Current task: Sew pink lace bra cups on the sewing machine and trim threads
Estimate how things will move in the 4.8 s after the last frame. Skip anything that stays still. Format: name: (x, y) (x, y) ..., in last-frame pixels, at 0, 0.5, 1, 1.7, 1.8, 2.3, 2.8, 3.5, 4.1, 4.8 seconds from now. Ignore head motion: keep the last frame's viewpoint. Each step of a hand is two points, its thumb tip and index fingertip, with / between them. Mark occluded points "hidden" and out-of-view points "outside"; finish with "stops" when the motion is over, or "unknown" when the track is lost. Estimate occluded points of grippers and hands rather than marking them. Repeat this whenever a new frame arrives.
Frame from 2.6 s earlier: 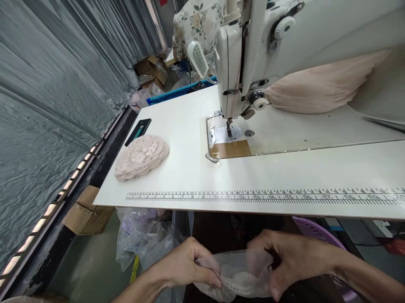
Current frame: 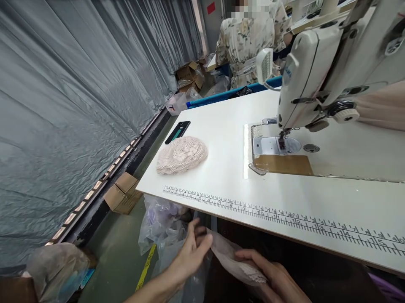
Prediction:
pink lace and mesh bra cup: (235, 262) (250, 287) (260, 293) (264, 291) (262, 293) (265, 299) (268, 294) outside (265, 302) (271, 302)
left hand: (216, 234)/(204, 220) (246, 271)/(231, 283) (253, 287)/(254, 295) (258, 300)/(258, 300) (251, 291)/(257, 296) (254, 302)/(261, 298) (258, 283)/(260, 294) outside outside/(261, 299) outside
right hand: (247, 269)/(234, 255) (259, 273)/(267, 294) (262, 300)/outside outside/(281, 294) (268, 300)/(280, 296) (267, 290)/(284, 298) (275, 285)/(277, 291) (268, 299)/outside (267, 295)/outside outside

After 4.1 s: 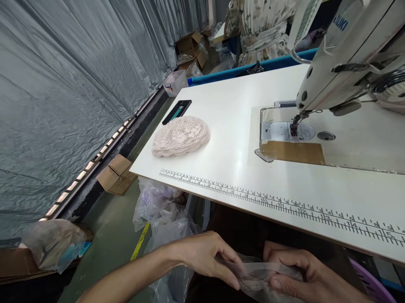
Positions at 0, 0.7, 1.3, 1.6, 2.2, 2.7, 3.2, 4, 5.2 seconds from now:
pink lace and mesh bra cup: (259, 283) (265, 283) (266, 280) (263, 284) (261, 284) (260, 286) (262, 284) (268, 292) (260, 289)
left hand: (246, 291)/(254, 279) (268, 302)/(259, 286) outside/(258, 284) (264, 297)/(260, 286) (251, 297)/(249, 285) outside/(258, 294) outside/(254, 291) (263, 294)/(258, 288) (248, 285)/(247, 283)
right hand: (263, 278)/(282, 292) (265, 286)/(279, 289) (275, 293)/(267, 278) (271, 288)/(277, 286) (281, 301)/(275, 291) (272, 300)/(272, 298) (263, 289)/(271, 296) outside (273, 290)/(287, 299)

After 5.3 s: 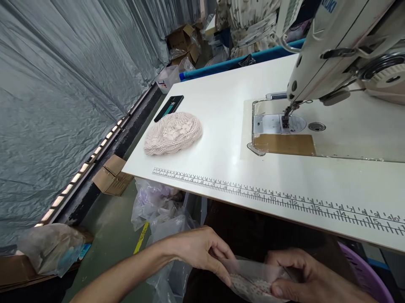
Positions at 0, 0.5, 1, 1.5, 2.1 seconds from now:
left hand: (243, 292)/(243, 277) (244, 297)/(250, 286) outside/(248, 286) (251, 296)/(251, 286) outside/(242, 289)
right hand: (264, 283)/(276, 291) (264, 293)/(274, 298) (270, 294)/(270, 296) (272, 300)/(270, 294) (264, 287)/(270, 290)

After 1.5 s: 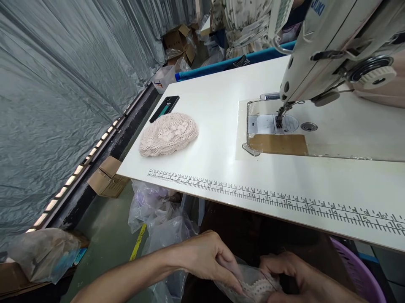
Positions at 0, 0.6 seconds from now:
left hand: (247, 298)/(247, 287) outside/(238, 291)
right hand: (268, 300)/(265, 294) (260, 288)/(265, 291)

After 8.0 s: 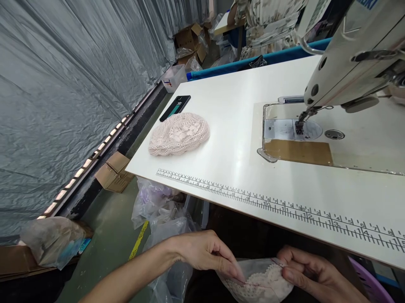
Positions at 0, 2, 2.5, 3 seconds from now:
pink lace and mesh bra cup: (259, 281) (261, 286) (258, 290) (256, 288)
left hand: (244, 274)/(248, 282) outside/(243, 291) outside/(240, 290) outside/(234, 284)

